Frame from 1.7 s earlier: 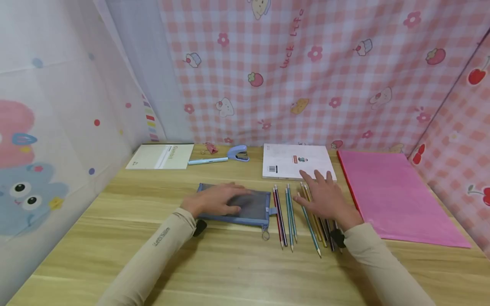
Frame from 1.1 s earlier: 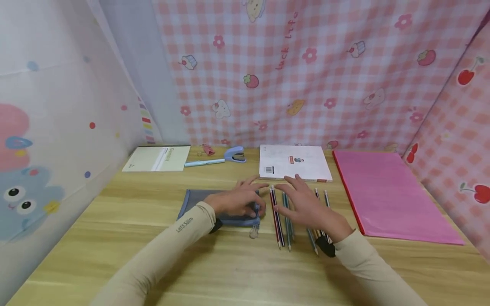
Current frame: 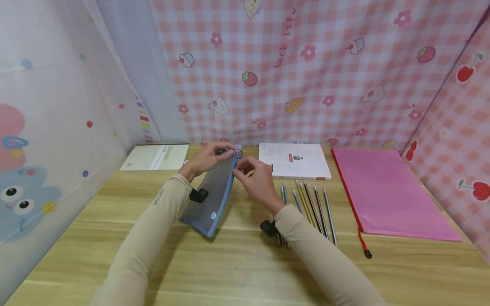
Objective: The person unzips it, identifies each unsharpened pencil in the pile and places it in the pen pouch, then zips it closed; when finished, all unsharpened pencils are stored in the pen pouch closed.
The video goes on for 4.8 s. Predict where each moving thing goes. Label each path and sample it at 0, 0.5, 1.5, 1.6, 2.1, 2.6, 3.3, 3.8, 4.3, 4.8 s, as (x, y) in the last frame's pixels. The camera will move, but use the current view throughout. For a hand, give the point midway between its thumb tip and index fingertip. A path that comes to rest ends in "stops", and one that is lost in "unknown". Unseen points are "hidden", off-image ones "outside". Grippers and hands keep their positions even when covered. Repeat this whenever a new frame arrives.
navy and white striped pencil: (281, 208) (281, 208) (281, 208) (281, 208) (281, 208) (281, 208) (281, 208) (293, 216) (283, 196) (247, 192)
red striped pencil: (274, 212) (274, 212) (274, 212) (274, 212) (274, 212) (274, 212) (274, 212) (283, 213) (288, 218) (288, 218)
left hand: (236, 153) (230, 146) (228, 151) (227, 152) (224, 166) (221, 168) (225, 171) (224, 167) (226, 169) (230, 169)
right hand: (234, 168) (231, 179) (237, 213) (238, 212) (242, 215) (256, 204) (273, 206) (275, 206) (260, 189) (229, 177)

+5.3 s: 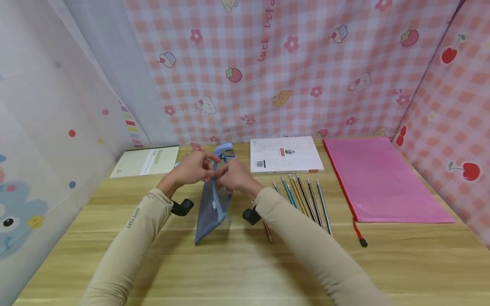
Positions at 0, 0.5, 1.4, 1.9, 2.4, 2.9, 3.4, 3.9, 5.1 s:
yellow pencil: (303, 205) (303, 205) (303, 205) (303, 205) (303, 204) (256, 192) (226, 196) hidden hidden
yellow pencil: (296, 206) (296, 206) (296, 206) (296, 206) (296, 206) (296, 206) (296, 206) hidden (287, 191)
right hand: (217, 183) (235, 182) (291, 204) (299, 206) (298, 203) (254, 191) (222, 186) (250, 181) (295, 199)

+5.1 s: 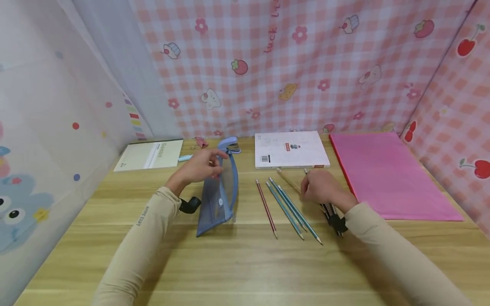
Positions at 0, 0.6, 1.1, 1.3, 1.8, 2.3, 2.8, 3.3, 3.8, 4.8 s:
yellow pencil: (296, 189) (247, 184) (226, 192) hidden hidden hidden hidden hidden hidden hidden
dark purple striped pencil: (330, 214) (330, 214) (330, 214) (330, 214) (330, 214) (319, 205) (323, 206) (318, 198) (253, 192) hidden
right hand: (300, 195) (250, 188) (229, 189) (253, 185) (318, 199) (315, 205) (315, 203) (307, 192) (250, 186) (281, 179)

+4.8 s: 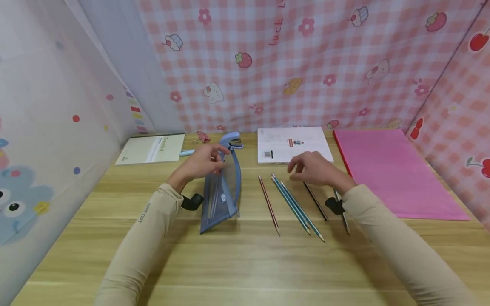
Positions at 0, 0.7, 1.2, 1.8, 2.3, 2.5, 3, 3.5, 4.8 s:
black pencil: (313, 198) (310, 193) (283, 182) (241, 181) (236, 182) (235, 182) hidden hidden hidden
right hand: (285, 176) (307, 197) (280, 184) (239, 181) (233, 182) (232, 182) (232, 178) (278, 181) (238, 202)

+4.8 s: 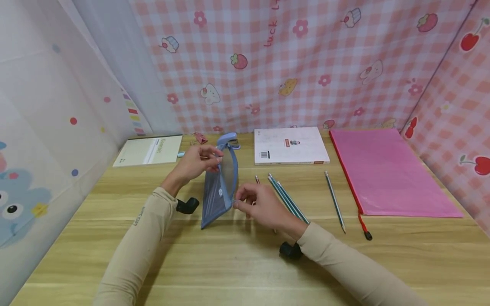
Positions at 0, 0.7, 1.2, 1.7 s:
blue mesh pen pouch: (219, 189) (219, 185) (222, 177) (225, 178)
left hand: (223, 158) (217, 183) (220, 194) (211, 193)
right hand: (234, 202) (225, 187) (224, 181) (240, 158)

